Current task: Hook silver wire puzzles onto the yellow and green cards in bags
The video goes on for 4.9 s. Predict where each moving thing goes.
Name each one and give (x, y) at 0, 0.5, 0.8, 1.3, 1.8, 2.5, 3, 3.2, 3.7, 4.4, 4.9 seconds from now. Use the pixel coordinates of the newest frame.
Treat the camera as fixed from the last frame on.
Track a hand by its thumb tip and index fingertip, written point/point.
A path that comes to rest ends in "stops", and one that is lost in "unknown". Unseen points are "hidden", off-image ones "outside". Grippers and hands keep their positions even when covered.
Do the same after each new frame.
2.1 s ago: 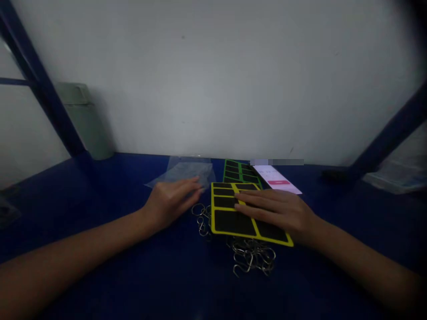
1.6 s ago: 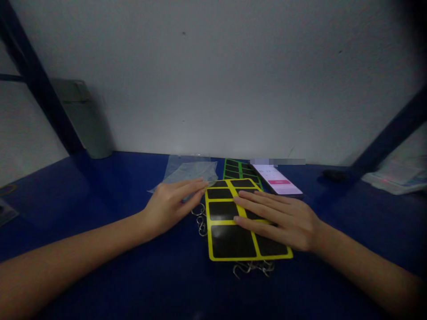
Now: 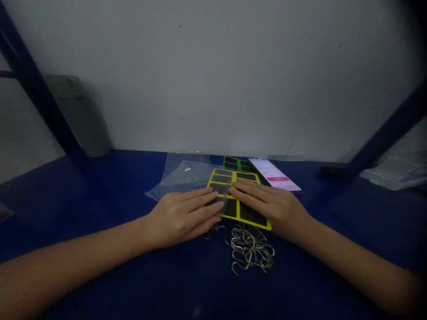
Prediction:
yellow card with black labels: (236, 196) (226, 198) (225, 201) (217, 195) (211, 191) (196, 191) (197, 189) (197, 188) (198, 185) (204, 193) (205, 190)
clear plastic bag: (188, 180) (187, 181) (186, 182) (189, 181) (193, 187) (198, 190) (200, 188) (200, 188) (203, 187) (209, 196) (209, 193)
left hand: (215, 220)/(223, 208) (216, 224)/(224, 210) (216, 226)/(224, 213) (215, 217)/(222, 202) (226, 228)/(235, 211) (228, 234)/(235, 215) (230, 238)/(237, 221) (232, 245)/(238, 225) (233, 252)/(239, 226) (199, 199)/(205, 178) (198, 212)/(205, 172)
right hand: (250, 202)/(232, 194) (250, 202)/(237, 197) (252, 203)/(235, 200) (250, 203)/(239, 199) (249, 217)/(235, 210) (239, 217)/(220, 208) (241, 212)/(220, 200) (241, 213)/(220, 199) (242, 210)/(222, 196) (247, 209)/(225, 195) (246, 210)/(225, 195)

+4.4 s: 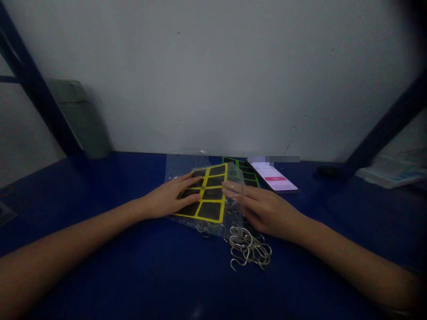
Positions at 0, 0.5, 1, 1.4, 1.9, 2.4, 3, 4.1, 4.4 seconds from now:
left hand: (198, 198)/(203, 178) (197, 210)/(204, 172) (196, 205)/(204, 178) (197, 198)/(203, 182) (194, 195)/(202, 182) (194, 195)/(201, 181) (194, 192)/(200, 184) (189, 182)/(195, 177) (189, 182)/(195, 177)
right hand: (243, 207)/(222, 193) (242, 207)/(222, 193) (239, 209)/(220, 191) (238, 210)/(219, 196) (243, 201)/(226, 190) (240, 213)/(223, 193) (246, 206)/(227, 187) (249, 199)/(243, 194) (249, 196)/(245, 192)

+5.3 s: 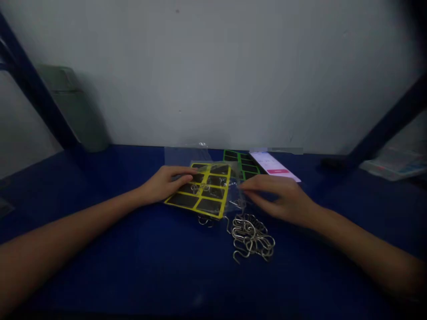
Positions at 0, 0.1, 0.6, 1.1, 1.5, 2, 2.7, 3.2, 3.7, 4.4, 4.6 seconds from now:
yellow card with black labels: (203, 188) (201, 186) (200, 185) (201, 186) (201, 187) (204, 195) (198, 179) (200, 183) (200, 184) (206, 193) (203, 190)
clear plastic bag: (207, 188) (206, 186) (205, 184) (205, 186) (206, 186) (208, 194) (202, 176) (204, 181) (204, 182) (210, 192) (208, 189)
silver S-hook: (237, 204) (237, 204) (250, 196) (255, 187) (242, 182) (228, 194) hidden hidden hidden hidden hidden
silver S-hook: hidden hidden hidden hidden hidden hidden (226, 199) (240, 187) (250, 176) (218, 187) hidden
right hand: (250, 196)/(237, 192) (250, 202)/(239, 194) (251, 200)/(239, 187) (260, 192)/(244, 182) (251, 185)/(242, 181) (243, 207)/(222, 203) (254, 206)/(232, 204) (248, 196)/(240, 184) (255, 181)/(252, 174) (242, 200)/(224, 200) (251, 194)/(236, 191)

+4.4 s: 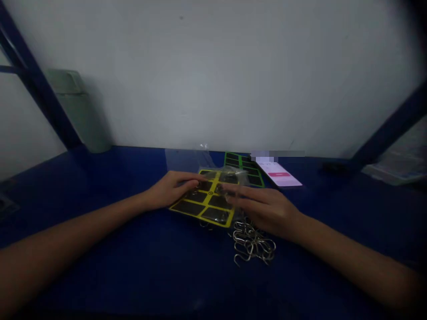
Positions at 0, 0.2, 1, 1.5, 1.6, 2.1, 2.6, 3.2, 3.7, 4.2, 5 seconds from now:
yellow card with black labels: (209, 196) (206, 193) (203, 188) (204, 188) (206, 190) (208, 195) (202, 183) (202, 183) (202, 184) (204, 186) (209, 193)
clear plastic bag: (213, 196) (211, 192) (207, 186) (208, 187) (210, 188) (212, 194) (205, 179) (205, 179) (205, 181) (207, 183) (213, 192)
silver S-hook: hidden hidden (242, 199) (242, 186) (242, 185) hidden hidden hidden hidden hidden hidden
silver S-hook: hidden hidden hidden hidden hidden hidden (224, 209) (243, 200) (247, 187) (246, 181) (227, 190)
left hand: (198, 184)/(206, 180) (196, 182)/(204, 179) (193, 179)/(200, 176) (194, 179)/(200, 176) (195, 180)/(202, 177) (196, 181)/(205, 179) (189, 175)/(195, 173) (190, 175)/(196, 173) (190, 175)/(197, 174) (192, 176)/(199, 175) (196, 180)/(205, 180)
right hand: (245, 204)/(228, 203) (255, 198)/(240, 195) (245, 205)/(236, 192) (252, 194)/(246, 194) (256, 196)/(247, 196) (253, 207)/(237, 204) (248, 214)/(230, 212) (252, 203)/(235, 193) (255, 188)/(252, 181) (258, 188)/(256, 182) (247, 207)/(228, 204)

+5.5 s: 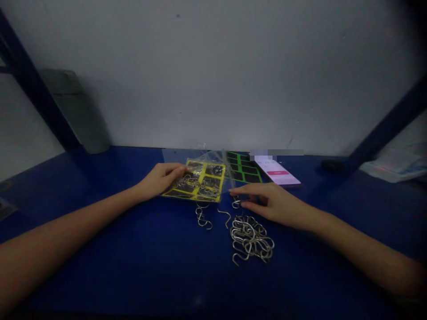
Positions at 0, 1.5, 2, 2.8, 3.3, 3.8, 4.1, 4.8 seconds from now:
large silver S-hook: (225, 218) (223, 216) (239, 195) (242, 196) (235, 184) (234, 182) (233, 180) hidden
right hand: (244, 204)/(230, 192) (253, 216)/(229, 217) (244, 195)/(238, 185) (243, 202)/(235, 188) (243, 195)/(233, 186) (248, 190)/(236, 185) (249, 186)/(237, 186) (250, 199)/(226, 195)

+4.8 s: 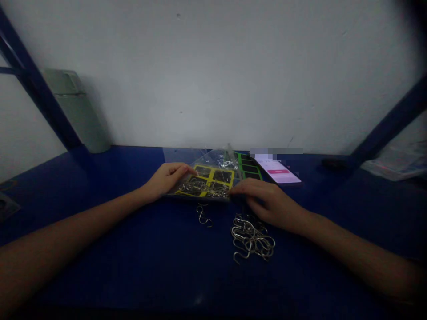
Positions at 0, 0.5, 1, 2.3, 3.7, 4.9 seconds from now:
yellow card with black labels: (207, 183) (205, 178) (199, 172) (196, 171) (206, 177) (213, 189)
clear plastic bag: (209, 177) (207, 173) (200, 166) (197, 168) (208, 172) (217, 188)
silver wire ring: (203, 201) (203, 201) (208, 198) (243, 198) (236, 179) hidden
left hand: (188, 168)/(193, 175) (186, 166)/(191, 172) (182, 160)/(188, 167) (179, 160)/(183, 166) (185, 164)/(190, 171) (202, 183)/(208, 179)
right hand: (251, 199)/(228, 195) (252, 199)/(234, 202) (236, 215)/(214, 210) (245, 204)/(232, 188) (244, 187)/(238, 182) (243, 181)/(237, 167)

